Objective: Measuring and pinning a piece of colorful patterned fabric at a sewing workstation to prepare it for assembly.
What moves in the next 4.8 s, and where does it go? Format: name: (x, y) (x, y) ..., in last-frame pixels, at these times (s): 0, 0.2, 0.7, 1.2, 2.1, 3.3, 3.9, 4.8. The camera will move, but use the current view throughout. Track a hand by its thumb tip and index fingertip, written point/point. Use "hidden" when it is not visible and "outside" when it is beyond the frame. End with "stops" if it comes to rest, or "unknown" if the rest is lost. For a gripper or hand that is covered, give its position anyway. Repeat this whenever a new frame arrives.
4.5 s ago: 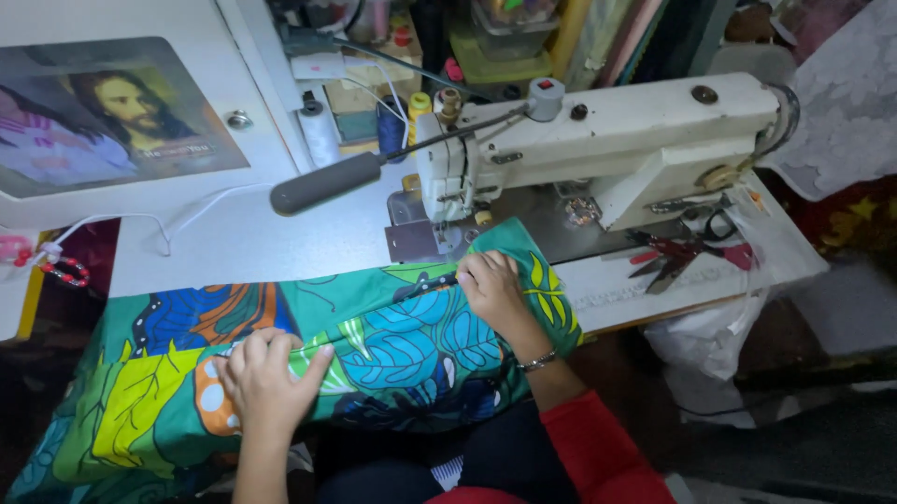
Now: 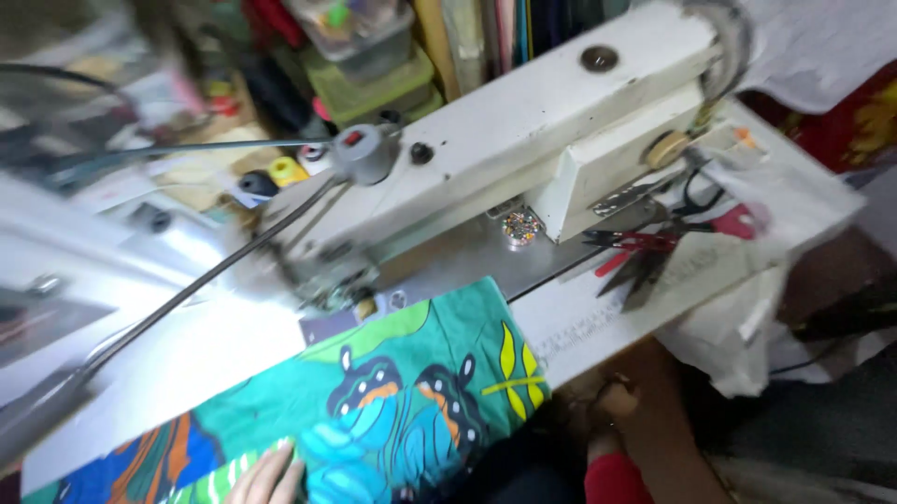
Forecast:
yellow tailor's chalk: hidden hidden hidden (184, 450) (226, 391) (225, 382) stops
dark sewing thread: hidden hidden hidden hidden hidden (334, 410) (294, 378) (317, 363)
left hand: (290, 480)/(300, 458) (322, 473)/(293, 437) (201, 465)/(212, 428) (198, 503)/(235, 466) (149, 385)/(139, 377) (326, 419)/(324, 417) (261, 384)/(260, 363) (280, 381)/(285, 352)
right hand: (604, 373)/(613, 358) (596, 364)/(604, 366) outside (150, 495)/(158, 487) (193, 418)/(203, 403) (352, 421)/(360, 416) (326, 394)/(329, 390) (335, 374)/(338, 376)

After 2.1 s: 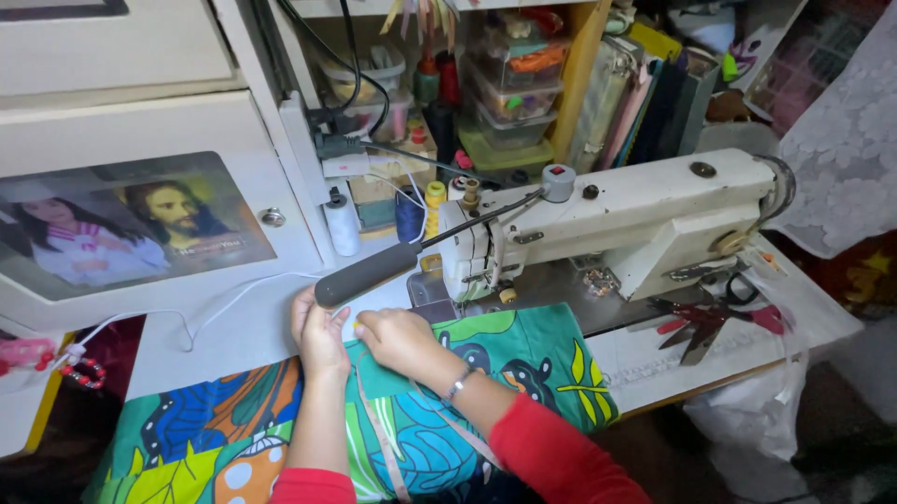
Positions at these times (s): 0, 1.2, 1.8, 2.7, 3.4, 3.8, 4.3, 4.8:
dark sewing thread: hidden (469, 351) (437, 322) (461, 314) (469, 331) (463, 338) (448, 329) (448, 333)
left hand: (325, 298)/(320, 290) (459, 357)/(455, 357) (416, 318)/(417, 304) (431, 319)/(435, 302) (462, 350)/(469, 329) (461, 340)/(466, 334) (434, 330)/(443, 314) (445, 332)/(431, 293)
right hand: (359, 329)/(357, 325) (487, 358)/(488, 360) (457, 342)/(456, 341) (475, 324)/(473, 329) (480, 327)/(477, 335) (469, 333)/(470, 344) (474, 335)/(465, 329) (452, 341)/(446, 329)

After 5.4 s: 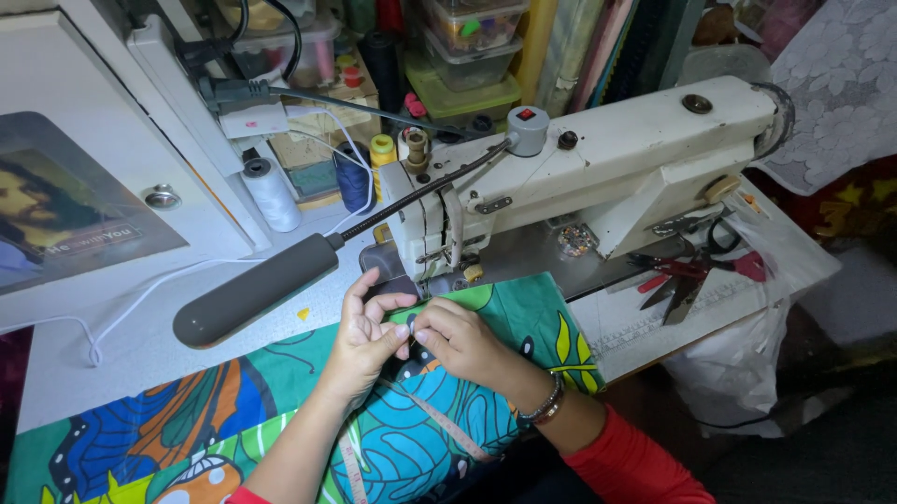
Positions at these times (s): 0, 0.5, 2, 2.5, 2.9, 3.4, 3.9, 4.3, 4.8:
dark sewing thread: (411, 325) (419, 331) (416, 290) stops
left hand: (406, 328)/(374, 270) (418, 334)/(420, 332) (405, 295)/(405, 297) stops
right hand: (416, 327)/(408, 331) (424, 324)/(422, 332) (430, 301)/(439, 293) (427, 301)/(431, 293) stops

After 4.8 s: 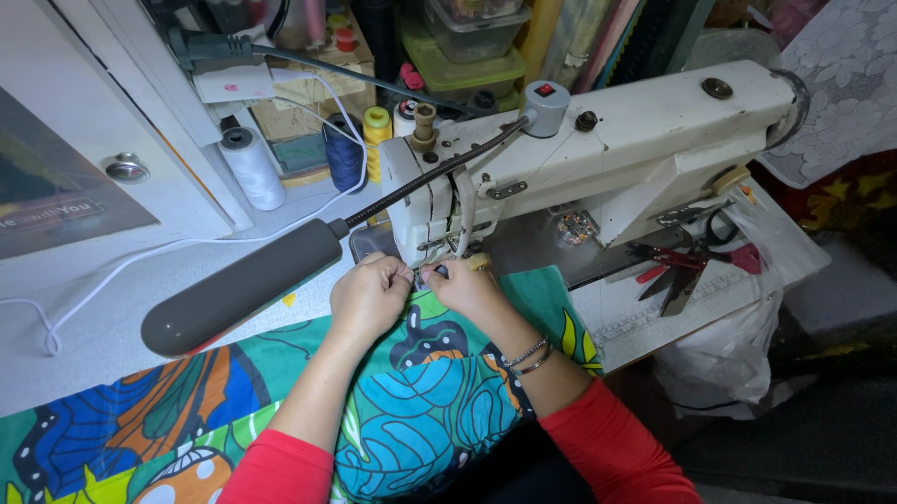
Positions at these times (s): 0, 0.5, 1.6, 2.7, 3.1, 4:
red thread snips: (673, 258) (673, 258) (673, 258) (687, 253) (616, 266) (448, 298)
dark sewing thread: (416, 272) (417, 272) (420, 280) (418, 295) stops
left hand: (402, 279)/(406, 284) (403, 281)/(406, 285) (419, 291)/(419, 280) (414, 296)/(418, 297) stops
right hand: (428, 280)/(432, 274) (428, 277)/(433, 272) (428, 285)/(425, 280) (630, 267)/(622, 271) (438, 323)/(428, 295) (445, 311)/(440, 288)

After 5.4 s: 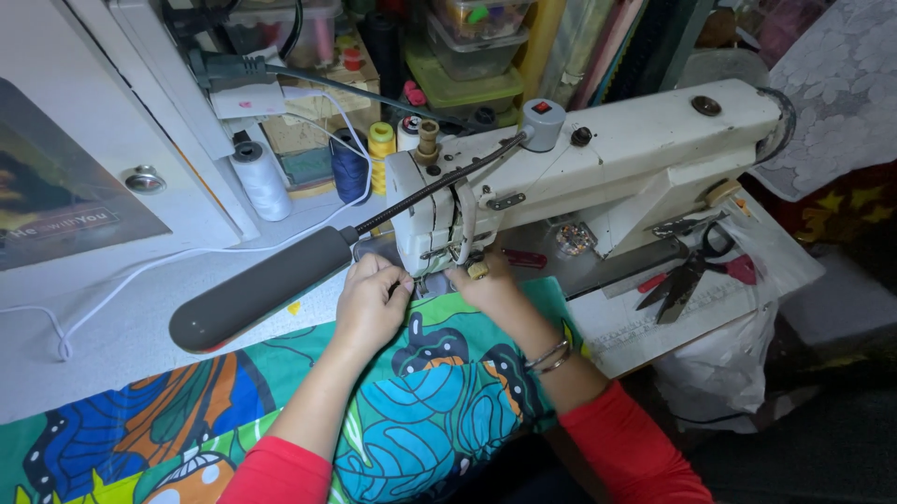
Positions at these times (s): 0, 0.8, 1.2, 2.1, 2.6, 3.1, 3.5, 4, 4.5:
right hand: (453, 271)/(471, 249) (426, 290)/(430, 284) (428, 290)/(428, 284) (425, 287)/(423, 279) (418, 286)/(422, 279) (413, 286)/(425, 278) (419, 288)/(428, 279) stops

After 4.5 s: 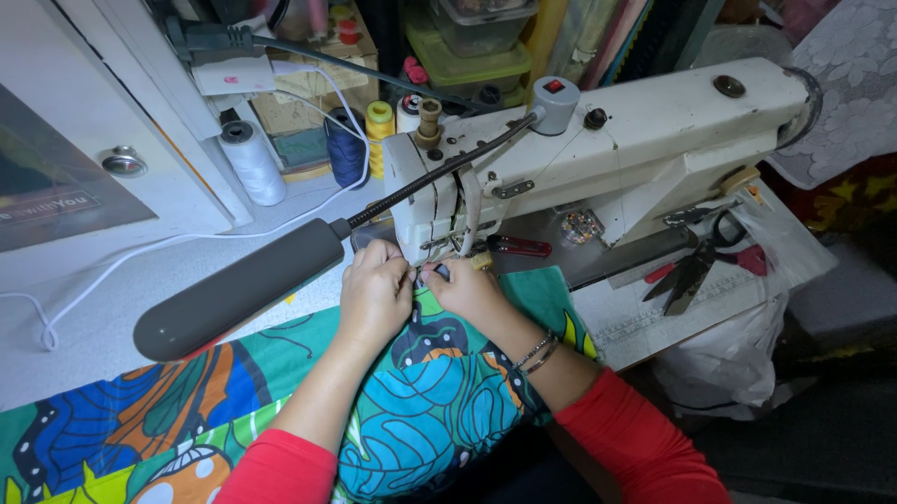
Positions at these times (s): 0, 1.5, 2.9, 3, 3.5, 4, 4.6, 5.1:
teal butterfly-patterned fabric: (273, 396) (273, 396) (273, 396) (273, 396) (273, 396) (273, 396) (258, 406) (255, 412)
dark sewing thread: (418, 272) (420, 272) (421, 273) (421, 272) (444, 264) hidden hidden hidden
left hand: (410, 277)/(403, 284) (412, 272)/(407, 278) (406, 273)/(407, 275) (406, 275)/(407, 276) (409, 292)/(403, 272) (404, 288)/(398, 263) (411, 325)/(406, 280) (414, 329)/(422, 278)
right hand: (427, 277)/(430, 272) (427, 274)/(431, 261) (510, 222)/(509, 225) (514, 221)/(511, 221) (488, 234)/(494, 249) (502, 250)/(504, 228) (447, 310)/(428, 296) (466, 302)/(431, 290)

